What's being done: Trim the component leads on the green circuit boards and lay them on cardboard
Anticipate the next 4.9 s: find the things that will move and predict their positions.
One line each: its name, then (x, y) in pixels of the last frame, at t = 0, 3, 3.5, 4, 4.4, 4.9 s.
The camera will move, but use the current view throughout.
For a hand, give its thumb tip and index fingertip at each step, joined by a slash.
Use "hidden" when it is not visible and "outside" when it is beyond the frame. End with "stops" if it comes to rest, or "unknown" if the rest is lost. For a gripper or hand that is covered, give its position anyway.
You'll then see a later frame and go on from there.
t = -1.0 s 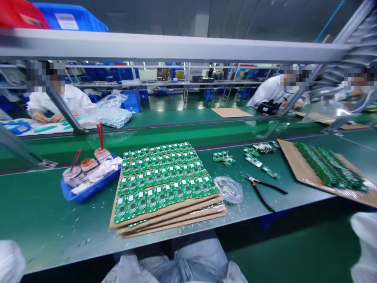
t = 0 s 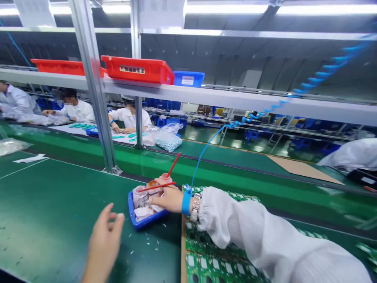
red long-handled brush: (157, 187) (308, 204) (360, 245) (260, 206) (256, 206) (263, 212)
right hand: (151, 200)/(153, 190) (293, 192)/(283, 197) (317, 232)/(321, 245) (240, 205)/(242, 212) (235, 206)/(236, 212) (238, 210)/(240, 218)

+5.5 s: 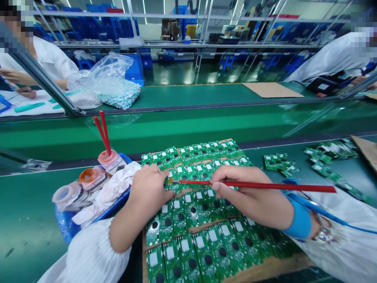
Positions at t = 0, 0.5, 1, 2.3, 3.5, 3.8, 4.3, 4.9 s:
red long-handled brush: (253, 185) (278, 185) (278, 193) (315, 205) (341, 204) (348, 196) (332, 194) (370, 196)
left hand: (171, 190)/(167, 176) (172, 191)/(168, 176) (188, 188)/(178, 175) (195, 184)/(188, 171) (198, 176)/(197, 168) (201, 174)/(200, 164) (213, 179)/(205, 166) (212, 179)/(205, 167)
right hand: (214, 181)/(217, 193) (231, 180)/(234, 191) (229, 183)/(231, 195) (260, 193)/(250, 201) (283, 192)/(273, 200) (288, 185)/(282, 191) (280, 184)/(271, 190) (294, 184)/(286, 189)

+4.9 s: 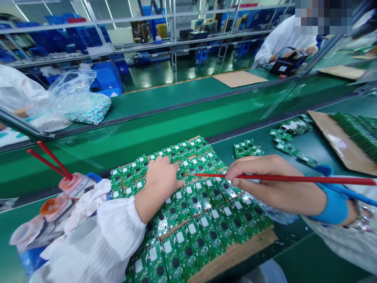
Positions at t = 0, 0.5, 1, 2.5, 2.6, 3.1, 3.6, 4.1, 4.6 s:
red long-handled brush: (282, 178) (262, 165) (286, 169) (301, 162) (295, 162) (316, 166) (323, 166) (333, 177) (316, 178)
left hand: (182, 182)/(176, 170) (187, 177)/(183, 165) (189, 177)/(183, 166) (206, 172)/(198, 159) (208, 172)/(200, 159) (207, 172)/(200, 160) (214, 167)/(206, 154) (215, 167)/(206, 155) (219, 166)/(208, 155)
right hand: (233, 178)/(228, 183) (229, 164)/(231, 175) (241, 167)/(242, 178) (261, 159)/(260, 169) (257, 159)/(257, 169) (270, 163)/(269, 173) (275, 158)/(270, 165) (280, 166)/(274, 175) (276, 169)/(264, 174)

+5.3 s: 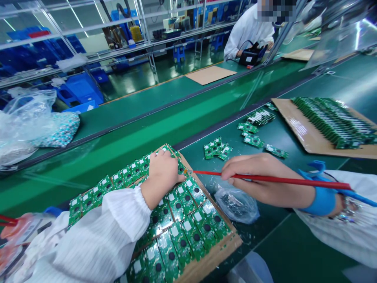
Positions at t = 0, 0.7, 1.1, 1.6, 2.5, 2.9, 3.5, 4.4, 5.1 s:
red long-handled brush: (268, 178) (314, 219) (316, 228) (321, 214) (317, 211) (321, 203) (306, 221) (308, 230) (285, 248)
left hand: (185, 176)/(175, 166) (196, 203)/(187, 187) (198, 201)/(187, 191) (196, 199)/(187, 188) (201, 196)/(191, 186) (199, 196)/(191, 187) (186, 208)/(180, 192) (182, 210)/(179, 191) (177, 214)/(173, 198)
right hand: (230, 175)/(224, 184) (259, 208)/(251, 217) (261, 216)/(254, 227) (277, 209)/(275, 219) (264, 205)/(263, 217) (273, 201)/(270, 210) (249, 213)/(247, 224) (258, 220)/(255, 233) (238, 235)/(230, 251)

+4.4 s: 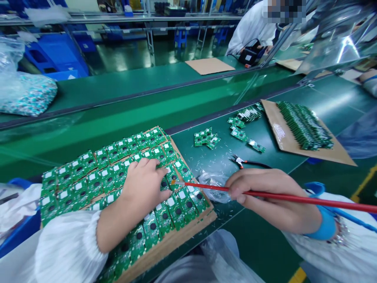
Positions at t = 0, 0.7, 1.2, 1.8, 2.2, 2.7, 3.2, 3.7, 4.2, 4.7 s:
red long-handled brush: (276, 197) (255, 211) (267, 210) (230, 223) (253, 219) (228, 216) (250, 230) (207, 236) (234, 249) (182, 239)
left hand: (167, 188)/(165, 171) (162, 191)/(159, 177) (157, 194)/(155, 175) (146, 196)/(146, 179) (146, 197)/(146, 180) (148, 198)/(146, 179) (141, 200)/(142, 181) (135, 204)/(136, 186) (134, 205)/(135, 186) (125, 212)/(126, 192)
right hand: (236, 191)/(232, 202) (217, 204)/(209, 216) (220, 203)/(215, 215) (193, 212)/(184, 224) (204, 208)/(200, 220) (184, 207)/(185, 217) (195, 213)/(197, 225) (163, 221)/(165, 233) (177, 225)/(179, 240) (142, 228)/(144, 240)

